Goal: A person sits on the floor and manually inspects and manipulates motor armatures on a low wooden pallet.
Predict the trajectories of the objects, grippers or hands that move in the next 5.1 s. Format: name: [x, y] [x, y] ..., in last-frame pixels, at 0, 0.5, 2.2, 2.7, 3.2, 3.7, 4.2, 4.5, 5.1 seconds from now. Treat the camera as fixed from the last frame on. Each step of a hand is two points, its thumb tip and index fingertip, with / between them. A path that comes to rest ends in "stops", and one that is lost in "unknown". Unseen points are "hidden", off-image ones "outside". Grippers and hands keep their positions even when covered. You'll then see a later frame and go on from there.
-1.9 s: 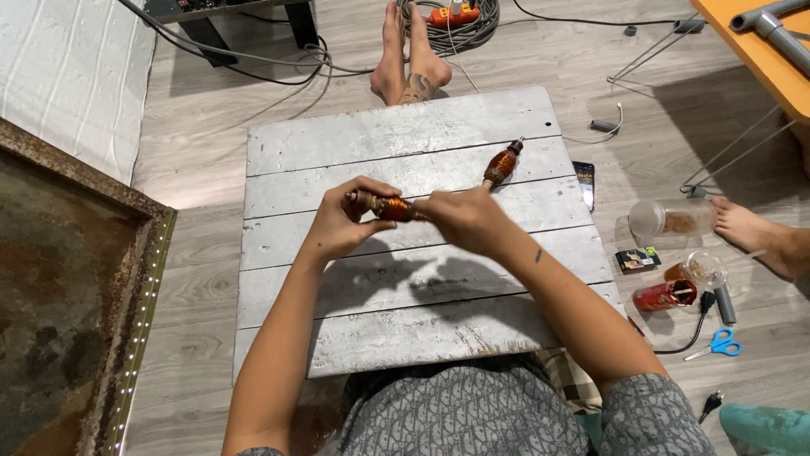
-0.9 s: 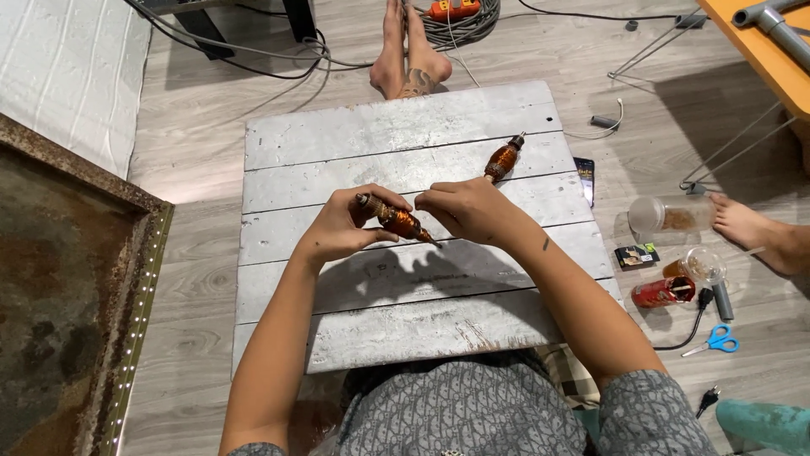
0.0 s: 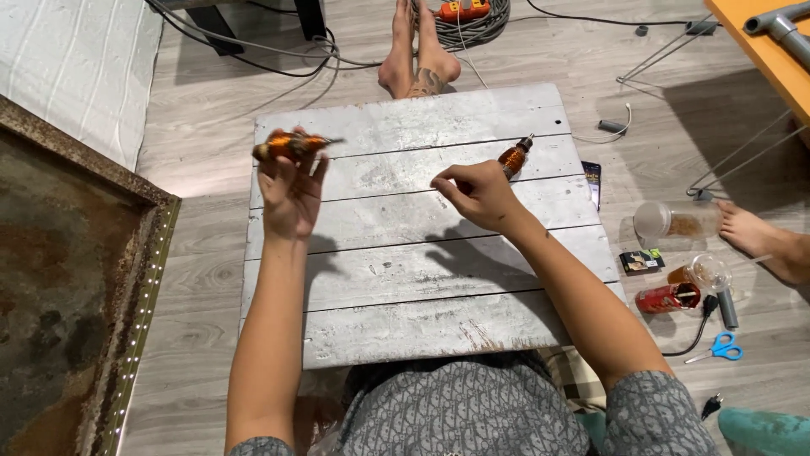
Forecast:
copper-wound motor armature: [291, 146] [118, 143] hidden hidden hidden [352, 103] [403, 205] [394, 176] [381, 175]
left hand: [280, 159]/[278, 136] [108, 163]/[115, 139] unknown
right hand: [437, 180]/[433, 184] [497, 124]/[489, 127] [540, 98]/[551, 134] [658, 78]/[656, 113] [552, 120]/[573, 38] [388, 161]/[371, 151] [443, 158]/[434, 169] [408, 238]/[396, 245] [403, 232]/[396, 237]

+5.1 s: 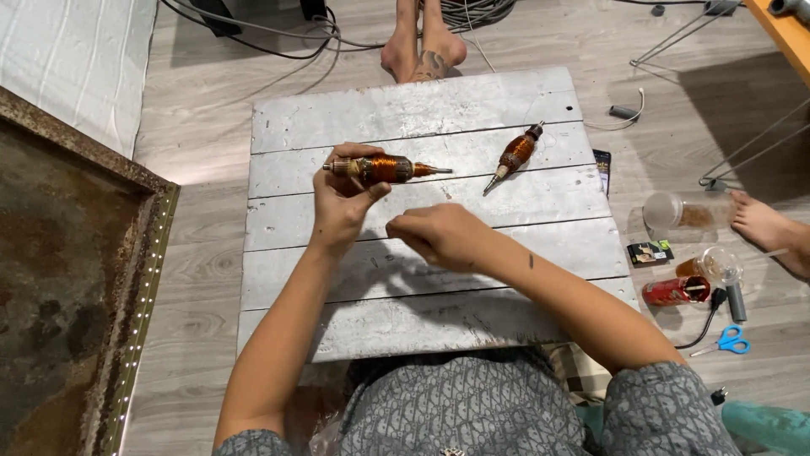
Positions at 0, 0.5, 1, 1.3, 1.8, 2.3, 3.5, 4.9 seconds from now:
copper-wound motor armature: [383, 168] [397, 226] [382, 180] [404, 210] [389, 193] [427, 241] [384, 186] [352, 166]
left hand: [397, 191]/[380, 159] [403, 251]/[401, 210] [395, 198]/[388, 163] [397, 215]/[415, 182] [375, 185]/[403, 174] [430, 252]/[422, 221] [388, 183]/[399, 177] [356, 153]/[366, 147]
right hand: [405, 227]/[398, 232] [445, 171]/[429, 174] [432, 208]/[409, 215] [460, 158]/[443, 170] [450, 165]/[439, 176] [443, 192]/[440, 200] [418, 192]/[408, 193] [447, 155]/[468, 169]

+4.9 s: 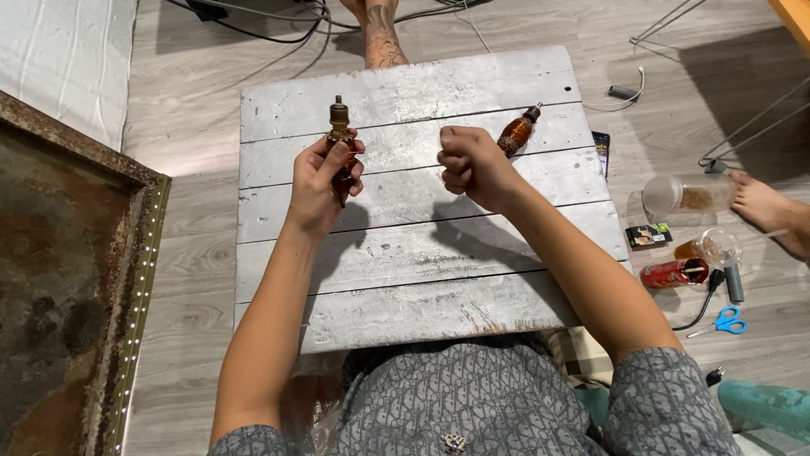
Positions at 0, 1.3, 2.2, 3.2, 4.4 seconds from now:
copper-wound motor armature: [340, 152] [358, 163] [373, 173] [409, 215] [399, 211]
left hand: [344, 138]/[355, 132] [379, 166]/[373, 146] [386, 183]/[369, 152] [417, 233]/[400, 200] [398, 231]/[399, 200]
right hand: [439, 139]/[461, 152] [417, 183]/[411, 119] [411, 182]/[405, 196] [425, 180]/[426, 180] [426, 184]/[427, 189]

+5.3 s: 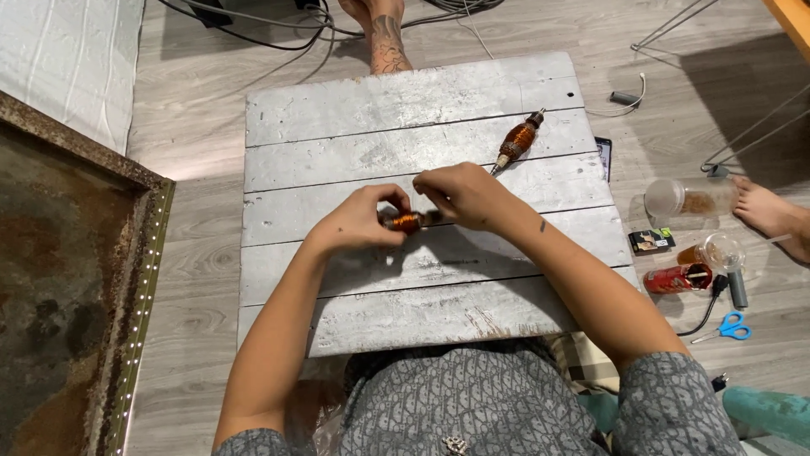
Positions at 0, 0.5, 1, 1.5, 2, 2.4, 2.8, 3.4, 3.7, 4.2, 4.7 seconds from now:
copper-wound motor armature: [405, 222] [383, 206] [390, 191] [393, 228] [384, 184] [400, 232] [380, 181] [401, 222] [383, 188] [401, 231] [386, 186]
left hand: [402, 240]/[407, 212] [387, 223]/[390, 191] [397, 214]/[392, 182] [385, 242]/[395, 217] [390, 204]/[382, 171] [393, 248]/[402, 221] [388, 201]/[378, 168] [399, 241]/[399, 211] [386, 205]/[376, 168] [397, 245]/[393, 196] [390, 205]/[364, 167]
right hand: [425, 187]/[421, 192] [414, 195]/[413, 201] [414, 195]/[410, 207] [421, 192]/[415, 197] [411, 203]/[395, 204] [424, 191]/[421, 197] [414, 206]/[408, 209] [425, 188]/[422, 192] [417, 209]/[402, 206] [434, 187]/[423, 189] [413, 203]/[395, 197]

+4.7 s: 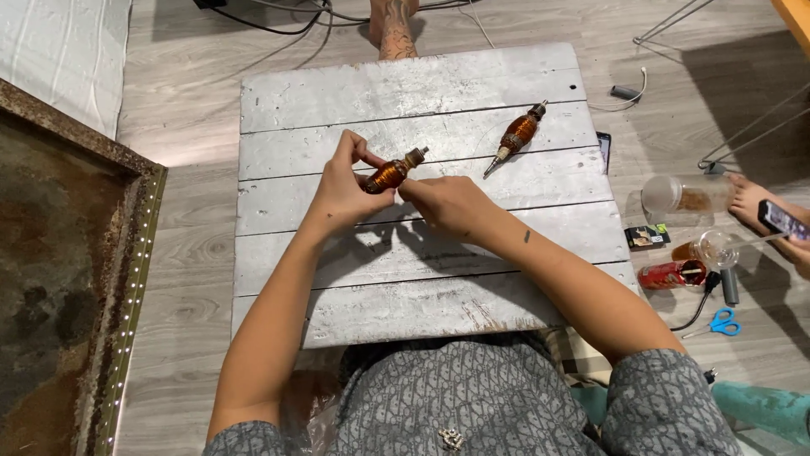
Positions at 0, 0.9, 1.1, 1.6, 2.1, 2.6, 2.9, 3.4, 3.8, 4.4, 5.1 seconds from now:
copper-wound motor armature: [389, 175] [407, 208] [397, 180] [385, 168] [400, 213] [390, 167] [395, 193] [384, 177] [391, 215] [390, 176] [400, 232]
left hand: [392, 194]/[366, 154] [413, 229]/[406, 199] [404, 201]/[398, 165] [391, 186]/[389, 152] [397, 228]/[404, 198] [392, 186]/[382, 155] [399, 210]/[398, 174] [391, 194]/[383, 164] [390, 229]/[401, 199] [392, 198]/[387, 163] [392, 244]/[402, 220]
right hand: [415, 193]/[397, 186] [428, 175]/[424, 178] [419, 185]/[408, 186] [412, 188]/[407, 191] [421, 168]/[426, 177] [420, 184]/[416, 185] [430, 179]/[431, 184] [412, 197]/[406, 202] [424, 177]/[416, 185] [411, 203]/[399, 202] [422, 187]/[425, 194]

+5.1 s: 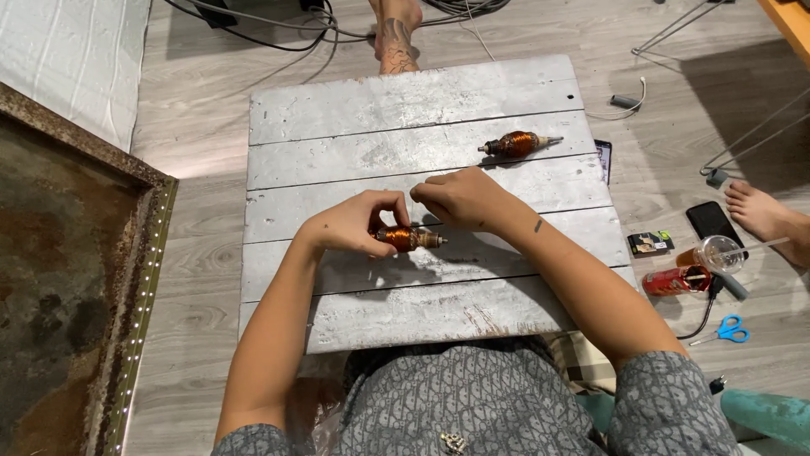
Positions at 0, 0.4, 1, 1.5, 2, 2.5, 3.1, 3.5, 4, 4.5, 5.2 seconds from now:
copper-wound motor armature: [401, 238] [398, 199] [397, 210] [421, 210] [393, 182] [423, 225] [385, 180] [412, 225] [393, 175] [413, 225] [390, 172]
left hand: [393, 250]/[403, 226] [398, 218]/[401, 180] [397, 226]/[403, 174] [419, 225]/[411, 178] [399, 198]/[384, 164] [419, 241]/[425, 195] [388, 198]/[375, 142] [408, 240]/[419, 172] [392, 193]/[363, 120] [405, 239]/[410, 179] [397, 189]/[389, 149]
right hand: [422, 194]/[425, 200] [419, 202]/[415, 207] [431, 196]/[423, 194] [431, 181]/[435, 186] [422, 196]/[419, 201] [439, 177]/[436, 181] [421, 196]/[410, 198] [433, 187]/[424, 187] [421, 194]/[411, 201] [439, 189]/[431, 192] [425, 191]/[417, 191]

